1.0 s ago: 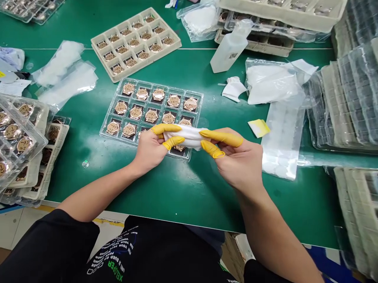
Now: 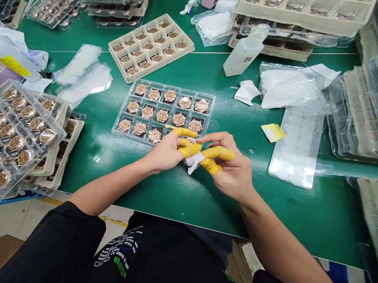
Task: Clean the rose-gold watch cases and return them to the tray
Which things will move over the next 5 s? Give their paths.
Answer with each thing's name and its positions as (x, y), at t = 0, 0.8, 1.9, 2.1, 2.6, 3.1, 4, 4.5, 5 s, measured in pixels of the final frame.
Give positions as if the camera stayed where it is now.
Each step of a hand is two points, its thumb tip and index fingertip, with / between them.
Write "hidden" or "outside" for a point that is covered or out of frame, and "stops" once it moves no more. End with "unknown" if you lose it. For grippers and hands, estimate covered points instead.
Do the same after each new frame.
white cleaning cloth: (194, 160) (280, 17) (237, 77) (219, 137) (193, 136) (192, 143) (198, 137) (209, 129) (197, 135)
rose-gold watch case: (147, 112) (148, 105) (180, 138) (182, 140) (183, 141) (187, 144) (190, 138) (187, 132) (191, 136)
left hand: (210, 150)/(198, 138) (156, 111)/(154, 105) (195, 142)/(193, 134) (194, 144)/(195, 138) (188, 145)/(195, 142) (190, 145)/(194, 144) (197, 143)/(195, 135) (193, 137)/(190, 130) (192, 143)/(193, 136)
right hand: (195, 158)/(196, 160) (295, 10)/(287, 27) (243, 86)/(235, 70) (220, 134)/(219, 134) (195, 152)/(187, 145) (208, 146)/(192, 140) (202, 139)/(198, 133) (214, 134)/(206, 132) (207, 140)/(196, 137)

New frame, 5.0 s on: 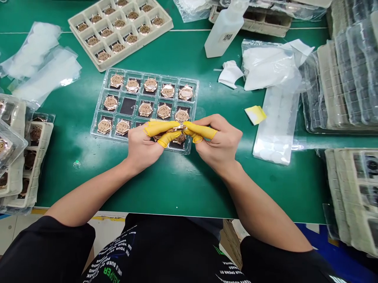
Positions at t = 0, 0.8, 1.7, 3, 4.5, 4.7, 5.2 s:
white cleaning cloth: (184, 127) (188, 125) (194, 125) (204, 115) (189, 124) (188, 126) (186, 125)
rose-gold watch case: (177, 129) (176, 127) (145, 97) (128, 108) stops
rose-gold watch case: (110, 102) (110, 102) (110, 102) (112, 87) (173, 123) (177, 123) (178, 127)
left hand: (179, 136)/(180, 129) (180, 133)/(179, 125) (152, 105)/(145, 91) (127, 96)/(120, 93) (179, 131)/(172, 123) (181, 131)/(176, 122) (179, 133)/(178, 124)
right hand: (194, 131)/(183, 129) (198, 125)/(190, 124) (192, 128)/(189, 126) (205, 116)/(206, 110) (195, 126)/(188, 124) (190, 127)/(188, 122) (197, 127)/(187, 123)

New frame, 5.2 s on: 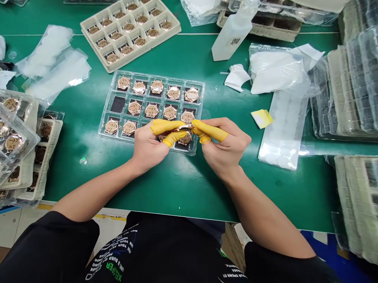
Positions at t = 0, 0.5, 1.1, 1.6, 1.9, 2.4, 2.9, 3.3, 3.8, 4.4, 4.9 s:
white cleaning cloth: (191, 127) (194, 125) (193, 125) (188, 128) (189, 129) (187, 130) (211, 125) (233, 117) (244, 106) (225, 112) (189, 133)
rose-gold watch case: (183, 128) (183, 130) (181, 123) (181, 131) (180, 126) (178, 124) (115, 104) stops
rose-gold watch case: (123, 83) (123, 83) (123, 83) (123, 83) (123, 83) (123, 83) (123, 83) (123, 83) (123, 83) (147, 84) (182, 133)
left hand: (184, 134)/(184, 125) (185, 136)/(184, 128) (182, 132)/(180, 122) (185, 137)/(186, 128) (186, 133)/(180, 123) (188, 135)/(179, 124) (119, 100)/(114, 94) (120, 106)/(112, 97) (135, 75)/(119, 79) (153, 92)/(145, 85) (181, 135)/(187, 132)
right hand: (203, 128)/(193, 124) (201, 130)/(195, 124) (198, 127)/(191, 124) (197, 130)/(190, 127) (190, 129)/(187, 127) (183, 130)/(182, 127) (206, 119)/(211, 114) (234, 108)/(232, 105) (240, 102)/(235, 97) (224, 105)/(221, 102) (201, 132)/(188, 128)

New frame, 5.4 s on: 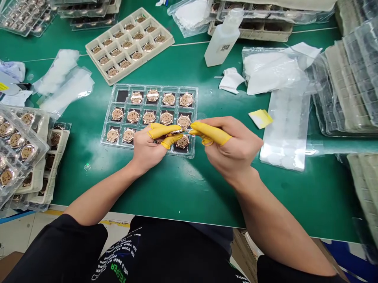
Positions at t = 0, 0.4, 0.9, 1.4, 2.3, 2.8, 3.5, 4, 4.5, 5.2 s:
white cleaning cloth: (190, 130) (199, 125) (185, 134) (191, 128) (184, 132) (185, 135) (177, 141) (185, 132) (203, 128) (203, 122)
rose-gold watch case: (177, 132) (174, 130) (176, 135) (171, 129) (174, 132) (179, 135) (173, 143) (174, 136) (120, 95) (121, 97)
left hand: (180, 137)/(180, 130) (182, 137)/(178, 129) (187, 143)/(184, 133) (181, 135)/(177, 125) (178, 137)/(174, 128) (184, 145)/(183, 136) (180, 142)/(182, 137) (183, 142)/(180, 131) (126, 91)/(119, 88) (138, 100)/(131, 94)
right hand: (208, 129)/(191, 126) (198, 127)/(201, 121) (184, 134)/(186, 126) (192, 129)/(187, 128) (193, 133)/(184, 133) (191, 135)/(183, 134) (194, 141)/(182, 136) (194, 138)/(186, 142) (202, 124)/(201, 124) (202, 123)/(203, 116)

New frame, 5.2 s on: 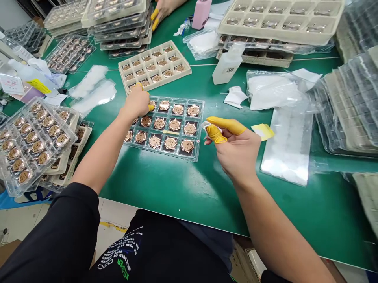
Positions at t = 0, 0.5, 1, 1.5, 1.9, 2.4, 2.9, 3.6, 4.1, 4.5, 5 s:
white cleaning cloth: (206, 127) (200, 131) (188, 138) (189, 137) (191, 134) (197, 134) (187, 137) (197, 140) (187, 136) (195, 136) (190, 146)
rose-gold watch case: (150, 105) (185, 135) (181, 136) (181, 135) (179, 132) (175, 127) (180, 137) (177, 133) (178, 134) (177, 133) (180, 138)
left hand: (152, 107)/(147, 102) (186, 143)/(184, 136) (182, 144)/(186, 138) (178, 141)/(184, 137) (182, 142)/(183, 133) (182, 138)/(178, 130) (179, 143)/(184, 137) (177, 140)/(181, 133) (183, 142)/(182, 136) (184, 141)/(180, 135) (179, 140)/(180, 138)
right hand: (205, 128)/(207, 122) (206, 133)/(201, 129) (204, 142)/(190, 136) (192, 139)/(192, 145) (196, 136)/(195, 133) (196, 134)/(193, 132) (200, 142)/(187, 137) (194, 135)/(196, 138) (193, 140)/(185, 137) (193, 138)/(191, 137) (186, 140)/(189, 149)

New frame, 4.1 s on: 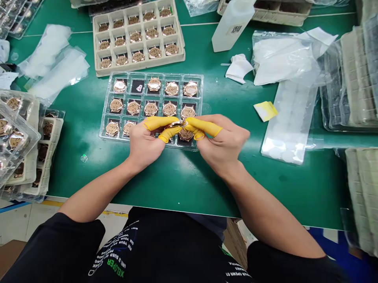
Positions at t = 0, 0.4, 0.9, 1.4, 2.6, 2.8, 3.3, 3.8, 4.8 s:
white cleaning cloth: (184, 123) (194, 123) (188, 134) (185, 124) (183, 127) (181, 131) (210, 110) (205, 116) (184, 126)
rose-gold watch case: (176, 124) (174, 123) (177, 129) (177, 123) (173, 124) (160, 109) (131, 88) stops
rose-gold watch case: (154, 83) (154, 83) (154, 83) (154, 83) (154, 83) (154, 83) (154, 83) (154, 83) (175, 129)
left hand: (179, 131)/(177, 124) (181, 130)/(174, 122) (174, 129)/(175, 127) (184, 133)/(176, 124) (182, 130)/(175, 122) (166, 113)/(158, 104) (132, 85)/(130, 81) (140, 85)/(136, 80) (184, 134)/(183, 127)
right hand: (192, 127)/(182, 125) (192, 125)/(189, 124) (182, 128)/(186, 138) (198, 126)/(185, 124) (190, 129)/(181, 127) (192, 129)/(184, 129) (205, 109)/(205, 106) (212, 112)/(208, 106) (185, 129)/(180, 125)

